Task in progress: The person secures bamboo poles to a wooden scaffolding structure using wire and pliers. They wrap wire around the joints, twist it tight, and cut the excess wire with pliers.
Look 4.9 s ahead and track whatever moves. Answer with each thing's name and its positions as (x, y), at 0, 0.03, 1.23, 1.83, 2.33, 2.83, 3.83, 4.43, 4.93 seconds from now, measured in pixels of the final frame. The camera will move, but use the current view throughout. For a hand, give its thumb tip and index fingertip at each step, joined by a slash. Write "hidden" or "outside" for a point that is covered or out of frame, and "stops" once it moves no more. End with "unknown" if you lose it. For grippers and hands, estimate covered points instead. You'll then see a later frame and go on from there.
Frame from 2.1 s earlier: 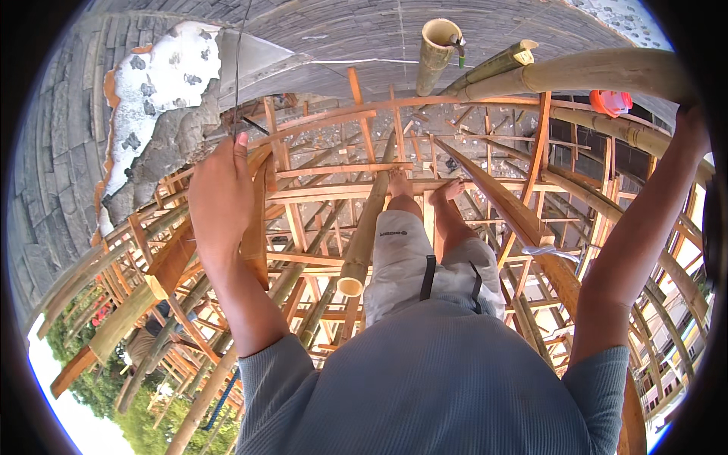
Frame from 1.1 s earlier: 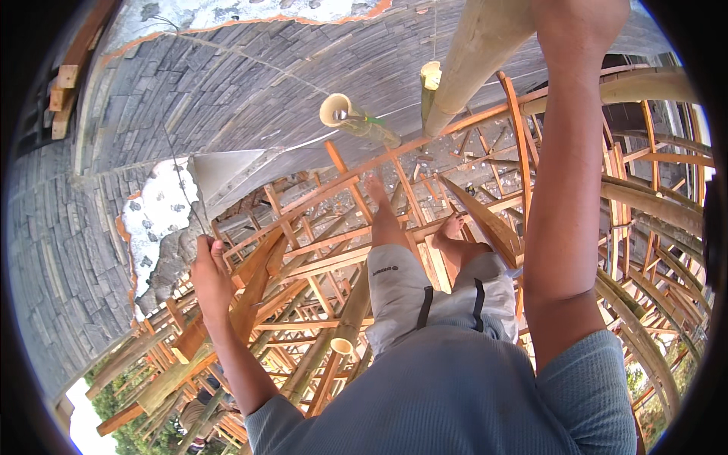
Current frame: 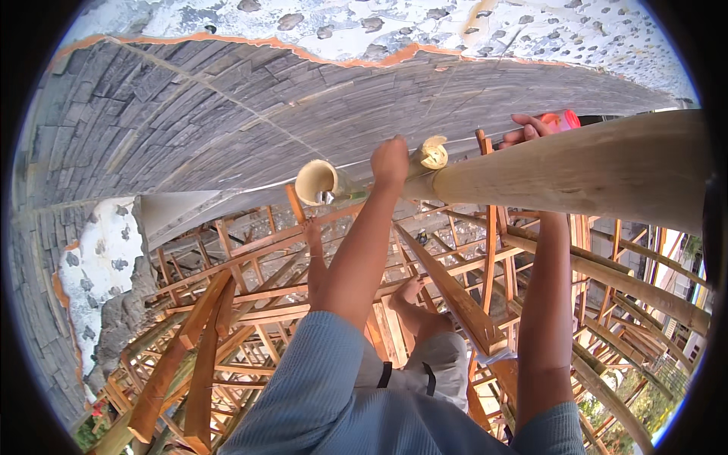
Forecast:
thin tie wire: hidden hidden (397, 184) (418, 229) (423, 214) (424, 198) (420, 204) stops
left hand: (403, 143)/(401, 150) (403, 143)/(400, 149) (395, 189)/(401, 198) (412, 199)/(416, 211) (421, 208)/(417, 219) (424, 212)/(423, 210) (413, 195)/(413, 203) (410, 200)/(410, 209) (411, 208)/(413, 218)
right hand: (539, 127)/(530, 111) (512, 120)/(503, 109) (475, 195)/(478, 191) (418, 240)/(411, 242) (400, 229)/(396, 226) (423, 198)/(422, 200) (432, 211)/(430, 204) (425, 210)/(423, 203) (425, 205)/(424, 202)

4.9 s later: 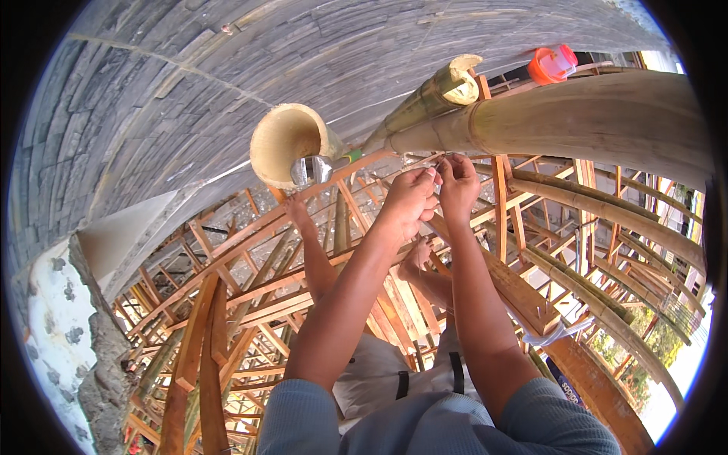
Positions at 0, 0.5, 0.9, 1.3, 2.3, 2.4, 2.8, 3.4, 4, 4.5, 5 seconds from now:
thin tie wire: (438, 162) (430, 161) (434, 156) (432, 165) (438, 171) (442, 163) (437, 166) (433, 165) (440, 171) (420, 159) hidden
left hand: (433, 169)/(438, 182) (432, 182)/(435, 189) (423, 163)/(412, 162) (435, 183)/(426, 192) (437, 192)/(432, 181) (437, 171)/(430, 167) (435, 169)/(437, 177) (432, 177)/(420, 156) (446, 166)/(435, 178) (443, 164)/(434, 171) (440, 225)/(437, 203)
right hand: (445, 161)/(442, 158) (436, 161)/(427, 159) (435, 162)/(428, 160) (436, 162)/(431, 158) (438, 170)/(436, 166) (439, 170)/(435, 165) (440, 169)/(439, 163) (436, 165)/(438, 162) (574, 156)/(562, 117) (514, 141)/(527, 114) (646, 351)/(628, 254)

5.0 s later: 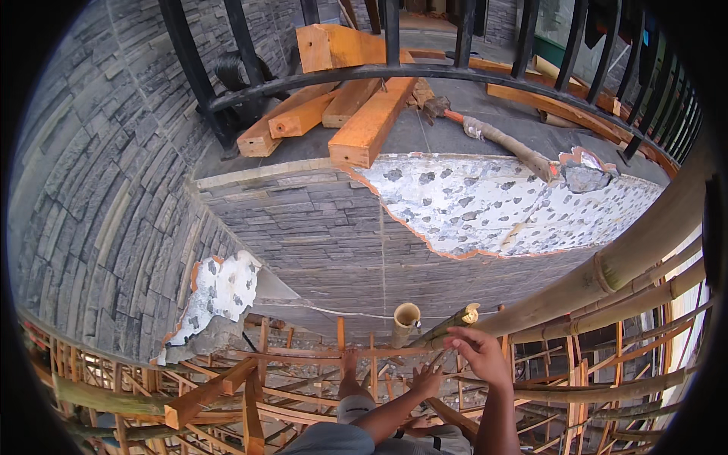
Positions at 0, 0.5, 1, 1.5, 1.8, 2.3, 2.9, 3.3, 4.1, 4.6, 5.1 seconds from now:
green-handled pliers: (414, 323) (414, 323) (411, 320) (496, 385) (493, 422) (454, 410) (449, 374) (441, 372) (438, 375) stops
thin tie wire: hidden hidden hidden hidden hidden (454, 387) (448, 355) (441, 353) (444, 352) (447, 351) (429, 389)
left hand: (436, 382)/(438, 372) (344, 394)/(347, 393) (375, 368)/(373, 355) (465, 390)/(475, 374) (476, 412)/(479, 408) (453, 387)/(447, 392) (442, 359)/(440, 358) (437, 363)/(437, 358) (495, 330)/(485, 304) (493, 330)/(484, 307) (453, 352)/(451, 361)
right hand: (461, 338)/(456, 328) (439, 226)/(437, 235) (406, 324)/(411, 315) (487, 388)/(494, 381) (496, 416)/(510, 395) (449, 422)/(449, 416) (444, 390)/(448, 377) (435, 387)/(442, 373) (425, 384)/(431, 386) (425, 386)/(427, 383) (432, 387)/(428, 383)

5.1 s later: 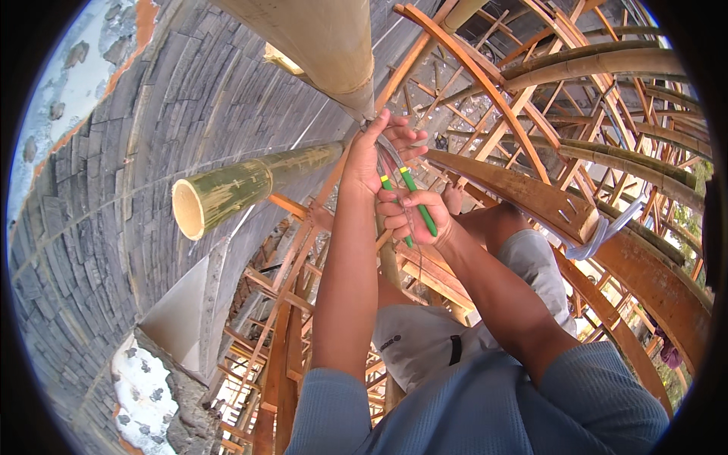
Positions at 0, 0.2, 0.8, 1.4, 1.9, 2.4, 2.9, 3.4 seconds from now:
green-handled pliers: (396, 182) (396, 180) (396, 172) (415, 160) (397, 171) (404, 171) stops
thin tie wire: (405, 210) (403, 209) (437, 250) (378, 115) (374, 116) (368, 123) (366, 118) (372, 120)
left hand: (379, 112)/(394, 127) (387, 112)/(391, 135) (380, 105)/(391, 126) (394, 111)/(399, 133) (373, 113)/(380, 143) (376, 114)/(388, 141) (377, 115)/(384, 141) (374, 110)/(391, 133)
right hand: (406, 200)/(395, 198) (408, 201)/(395, 207) (395, 202)/(398, 201) (416, 189)/(433, 168) (390, 201)/(397, 201) (406, 200)/(424, 174) (414, 205)/(405, 199) (428, 216)/(426, 209)

